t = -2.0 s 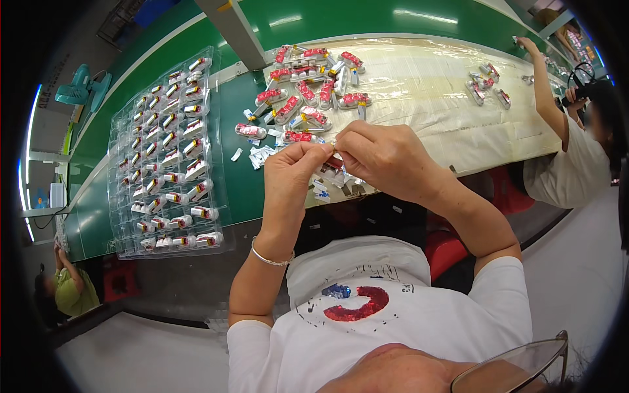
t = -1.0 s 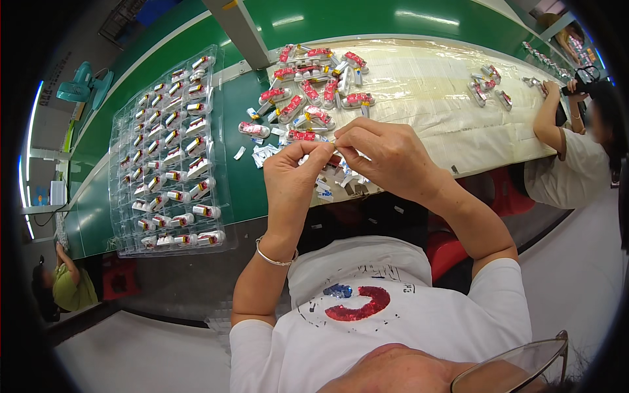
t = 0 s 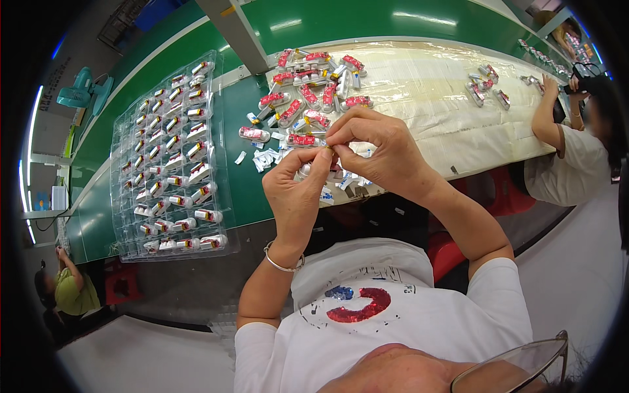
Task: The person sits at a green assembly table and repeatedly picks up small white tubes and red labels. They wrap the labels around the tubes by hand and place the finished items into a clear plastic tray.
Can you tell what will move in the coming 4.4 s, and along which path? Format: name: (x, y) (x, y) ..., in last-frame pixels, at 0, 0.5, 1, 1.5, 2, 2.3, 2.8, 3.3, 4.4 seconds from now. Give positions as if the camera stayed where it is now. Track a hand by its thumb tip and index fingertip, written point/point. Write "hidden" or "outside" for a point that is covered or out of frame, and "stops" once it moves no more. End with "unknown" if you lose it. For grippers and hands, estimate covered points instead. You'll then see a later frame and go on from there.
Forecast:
white plastic module with red circuit board and battery: (330, 165) (326, 165) (320, 164) (314, 163) (317, 157) (310, 161) (331, 168) (320, 144) (308, 150)
left hand: (326, 153)/(328, 152) (327, 152)/(328, 151) (324, 149)/(325, 148) (323, 149)/(320, 146) (311, 146)/(314, 143) (292, 143)/(305, 139) (311, 146)/(325, 134) (323, 165)/(310, 130) (313, 161)/(307, 135)
right hand: (341, 148)/(336, 141) (344, 145)/(338, 140) (342, 142)/(339, 135) (336, 146)/(344, 141) (355, 142)/(357, 141) (361, 154)/(353, 145) (344, 143)/(338, 127) (353, 135)/(349, 119) (337, 161)/(322, 141)

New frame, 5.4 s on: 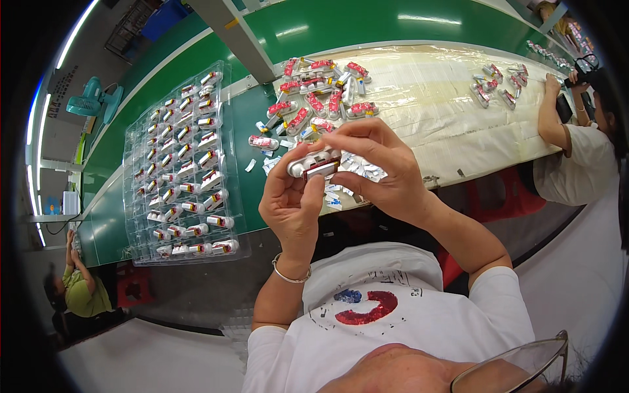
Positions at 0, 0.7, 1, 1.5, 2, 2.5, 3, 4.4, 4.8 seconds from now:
white plastic module with red circuit board and battery: (314, 164) (312, 174) (314, 168) (298, 157) (271, 156) (140, 201) (142, 201) hidden hidden
white plastic module with red circuit board and battery: (362, 110) (362, 110) (362, 110) (362, 110) (362, 110) (360, 110) (373, 109) (354, 174) (348, 179)
left hand: (318, 175)/(298, 144) (318, 188)/(298, 158) (317, 180)/(301, 152) (287, 162)/(282, 136) (258, 157)/(263, 144) (144, 205)/(138, 200) (140, 207)/(137, 200) (347, 158)/(353, 150) (338, 162)/(344, 162)
right hand: (335, 177)/(327, 140) (337, 183)/(327, 152) (334, 173)/(324, 151) (329, 167)/(319, 147) (359, 134)/(351, 120) (374, 122)/(366, 105) (377, 123)/(374, 100) (366, 149)/(361, 140) (362, 165)/(368, 160)

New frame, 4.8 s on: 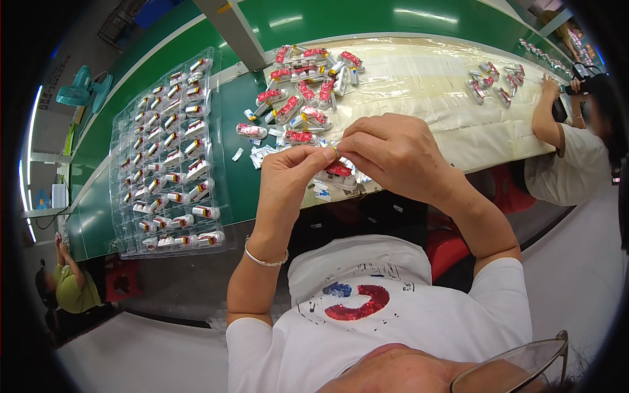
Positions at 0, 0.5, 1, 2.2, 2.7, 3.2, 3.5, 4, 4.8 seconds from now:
white plastic module with red circuit board and battery: (338, 170) (337, 170) (340, 168) (324, 166) (330, 144) (315, 144) (314, 147) (311, 150) (313, 160)
left hand: (328, 152)/(335, 152) (325, 151)/(332, 151) (330, 149)/(335, 152) (310, 146)/(322, 144) (310, 145)/(324, 121) (323, 154)/(308, 129) (324, 157)/(311, 134) (318, 159)/(307, 129) (323, 169)/(308, 137)
right hand: (354, 156)/(360, 150) (347, 158)/(357, 153) (351, 160)/(361, 153) (378, 133)/(370, 129) (363, 128)/(350, 114) (353, 142)/(342, 123) (345, 148)/(337, 125) (335, 161)/(322, 137) (350, 163)/(324, 143)

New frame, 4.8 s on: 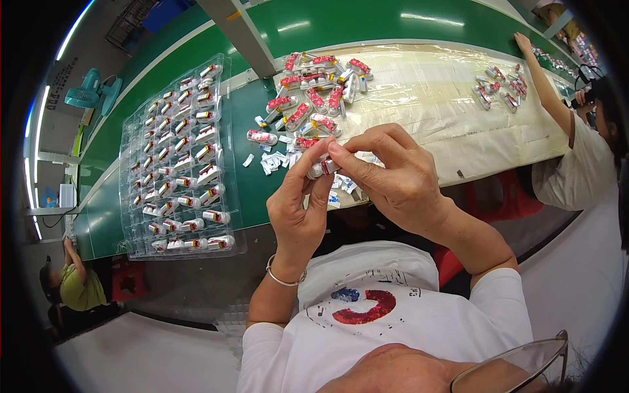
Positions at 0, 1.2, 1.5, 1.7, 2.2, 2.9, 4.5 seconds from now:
white plastic module with red circuit board and battery: (323, 167) (326, 171) (313, 163) (314, 165) (316, 155) (313, 153) (264, 166)
left hand: (333, 176)/(319, 144) (328, 182)/(313, 162) (325, 175)/(296, 143) (328, 179)/(300, 149) (334, 166)/(319, 139) (301, 158)/(301, 140) (256, 178)/(250, 161)
right hand: (359, 170)/(334, 150) (341, 183)/(338, 157) (337, 168)/(330, 137) (335, 168)/(327, 139) (338, 148)/(329, 136) (335, 152)/(326, 143) (340, 125)/(336, 108)

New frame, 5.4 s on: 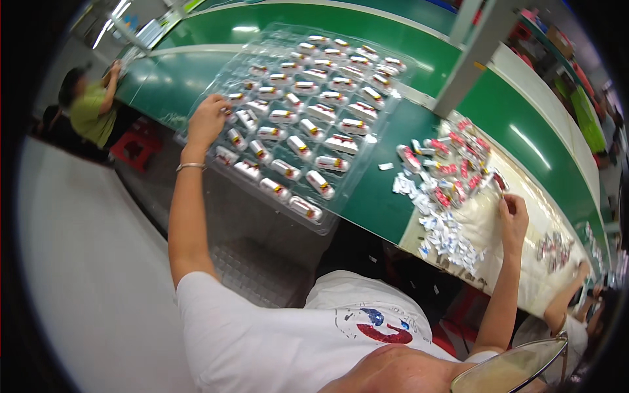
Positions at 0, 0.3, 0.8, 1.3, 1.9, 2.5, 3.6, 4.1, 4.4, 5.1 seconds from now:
white plastic module with red circuit board and battery: (498, 183) (498, 182) (462, 237) (451, 238) (449, 238) (445, 237) (457, 219) (460, 223) stops
left hand: (219, 113)/(225, 103) (292, 122)/(299, 105) (477, 226)/(479, 215) (455, 220)/(454, 220) (453, 220)/(453, 220) (451, 217)/(456, 216) (458, 229)/(464, 207) (458, 233)/(464, 211) stops
right hand: (502, 199)/(504, 195) (513, 193)/(512, 185) (494, 228)/(488, 217) (471, 232)/(476, 231) (467, 234)/(472, 234) (481, 237)/(481, 223) (478, 231)/(475, 218) (472, 239)/(480, 226) (469, 241)/(479, 227) (465, 244)/(477, 229)

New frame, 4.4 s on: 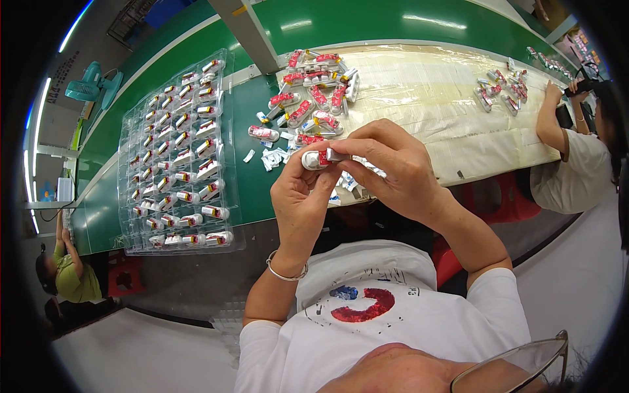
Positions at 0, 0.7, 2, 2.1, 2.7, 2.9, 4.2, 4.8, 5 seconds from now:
white plastic module with red circuit board and battery: (321, 158) (321, 162) (315, 165) (316, 162) (318, 154) (322, 155) (311, 151) (309, 164) (310, 173)
left hand: (334, 168)/(328, 143) (336, 170)/(329, 145) (314, 174)/(306, 146) (311, 172)/(305, 143) (298, 158)/(310, 137) (308, 160)/(317, 138) (289, 149)/(304, 140) (312, 172)/(304, 152) (315, 181)/(305, 158)
right hand: (347, 166)/(339, 147) (348, 172)/(336, 151) (335, 177)/(329, 145) (333, 174)/(327, 138) (340, 151)/(325, 130) (336, 152)/(324, 132) (325, 137)/(311, 135) (323, 165)/(311, 144) (324, 174)/(312, 151)

